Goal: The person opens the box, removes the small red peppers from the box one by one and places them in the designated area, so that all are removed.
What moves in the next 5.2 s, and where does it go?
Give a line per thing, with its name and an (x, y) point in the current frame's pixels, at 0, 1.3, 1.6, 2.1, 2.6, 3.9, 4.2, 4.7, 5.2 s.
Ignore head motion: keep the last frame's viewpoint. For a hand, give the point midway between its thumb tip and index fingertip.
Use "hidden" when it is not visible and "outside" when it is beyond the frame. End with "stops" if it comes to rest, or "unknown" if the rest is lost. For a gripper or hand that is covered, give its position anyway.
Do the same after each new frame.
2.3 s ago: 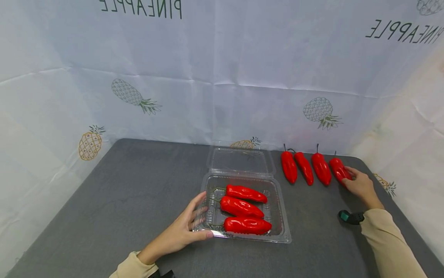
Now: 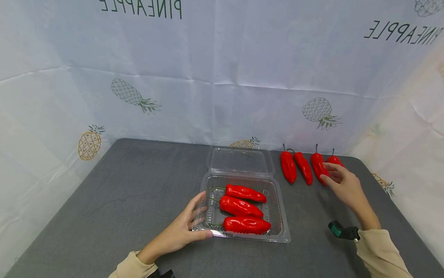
right hand: (325, 172) (297, 183) (289, 187) (274, 196) (255, 213) (241, 225) stops

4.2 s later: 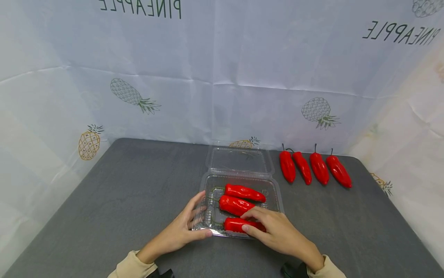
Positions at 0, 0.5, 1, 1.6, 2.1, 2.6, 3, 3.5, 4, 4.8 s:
small red pepper: (246, 225) (248, 224) (249, 224) (252, 225) (259, 216) (275, 204) (282, 199) (285, 197) (294, 200) (296, 205)
right hand: (242, 227) (241, 225) (243, 224) (245, 225) (252, 215) (269, 202) (277, 198) (281, 196) (291, 193) (296, 194)

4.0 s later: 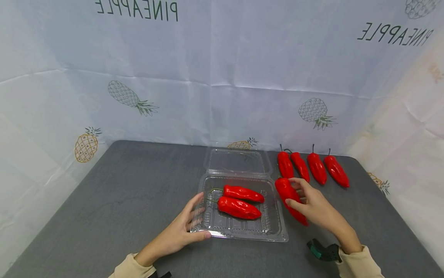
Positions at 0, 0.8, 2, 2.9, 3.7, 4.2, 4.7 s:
right hand: (289, 193) (294, 195) (295, 195) (293, 192) (273, 200) (259, 208) (247, 211)

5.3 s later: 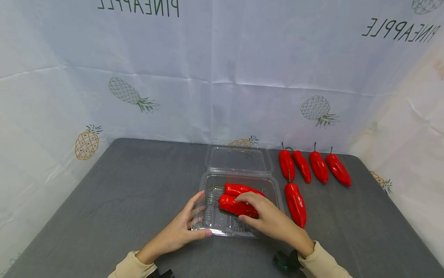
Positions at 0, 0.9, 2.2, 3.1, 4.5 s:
small red pepper: (239, 206) (237, 209) (245, 205) (265, 196) (302, 192)
right hand: (238, 213) (231, 213) (241, 206) (260, 193) (301, 185)

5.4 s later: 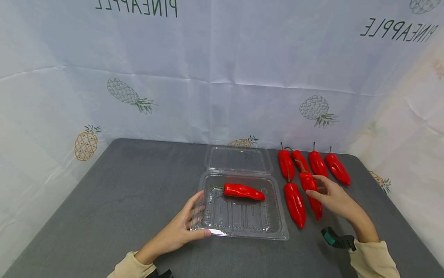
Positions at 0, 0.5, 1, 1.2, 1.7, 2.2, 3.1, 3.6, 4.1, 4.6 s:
right hand: (311, 187) (313, 190) (313, 194) (316, 194) (320, 196) (318, 193) (301, 189) (289, 189) (278, 193) (263, 196)

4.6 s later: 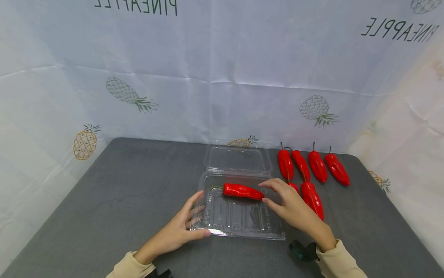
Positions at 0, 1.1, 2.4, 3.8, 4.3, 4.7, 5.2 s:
small red pepper: (243, 192) (243, 192) (243, 203) (258, 190) (269, 189) (281, 185) (299, 177)
right hand: (262, 196) (243, 196) (240, 206) (255, 192) (266, 191) (280, 186) (301, 179)

